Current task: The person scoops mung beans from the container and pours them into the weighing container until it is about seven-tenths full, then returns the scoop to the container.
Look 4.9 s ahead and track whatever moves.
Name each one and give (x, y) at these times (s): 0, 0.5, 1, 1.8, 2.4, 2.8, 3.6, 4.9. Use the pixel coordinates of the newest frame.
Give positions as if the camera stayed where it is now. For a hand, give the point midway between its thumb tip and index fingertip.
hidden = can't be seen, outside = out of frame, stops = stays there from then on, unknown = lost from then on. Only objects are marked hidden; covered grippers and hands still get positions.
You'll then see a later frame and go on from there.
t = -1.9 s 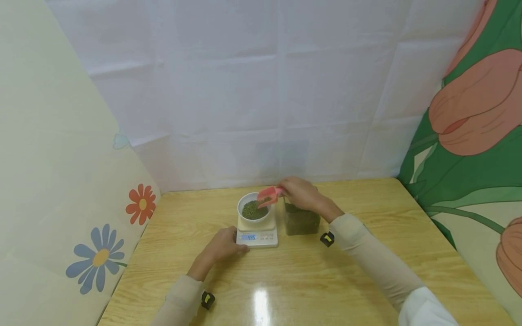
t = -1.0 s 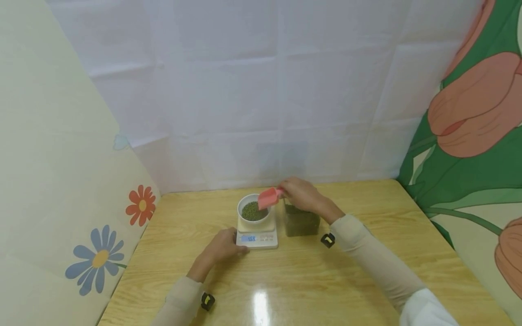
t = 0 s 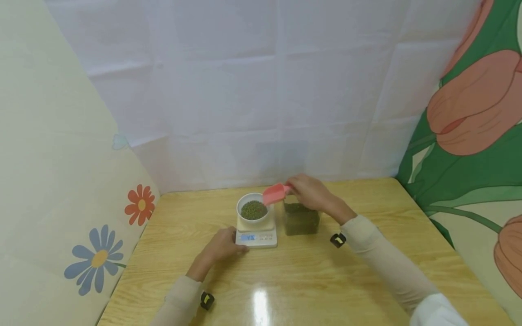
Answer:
pink plastic scoop: (275, 194) (284, 192) (293, 191) (301, 192) (307, 195) (307, 195) (307, 198) (304, 201)
right hand: (288, 191) (297, 190) (307, 189) (315, 190) (320, 192) (320, 193) (320, 198) (312, 202)

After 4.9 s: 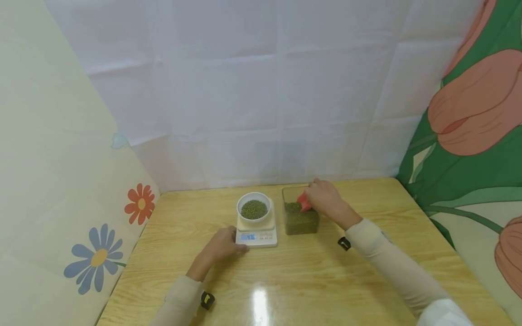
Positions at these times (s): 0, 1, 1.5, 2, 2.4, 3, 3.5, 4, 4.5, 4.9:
pink plastic scoop: (304, 201) (302, 203) (301, 203) (301, 203) (300, 204) (300, 204) (300, 203) (298, 203) (298, 203) (293, 203)

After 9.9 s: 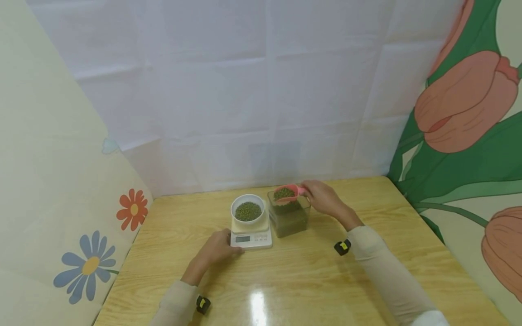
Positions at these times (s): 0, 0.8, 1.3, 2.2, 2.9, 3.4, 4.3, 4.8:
pink plastic scoop: (286, 194) (287, 189) (281, 188) (269, 191) (263, 194) stops
right hand: (302, 192) (303, 189) (297, 188) (284, 191) (277, 193) stops

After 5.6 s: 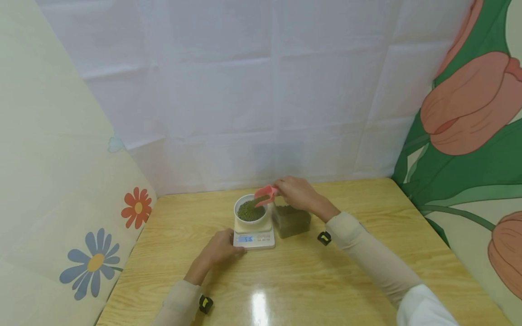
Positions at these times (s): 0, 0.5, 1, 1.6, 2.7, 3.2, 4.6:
pink plastic scoop: (265, 196) (265, 195) (265, 195) (267, 193) (284, 189) (292, 189) (295, 207)
right hand: (277, 193) (277, 192) (277, 192) (279, 191) (297, 189) (306, 188) (302, 206)

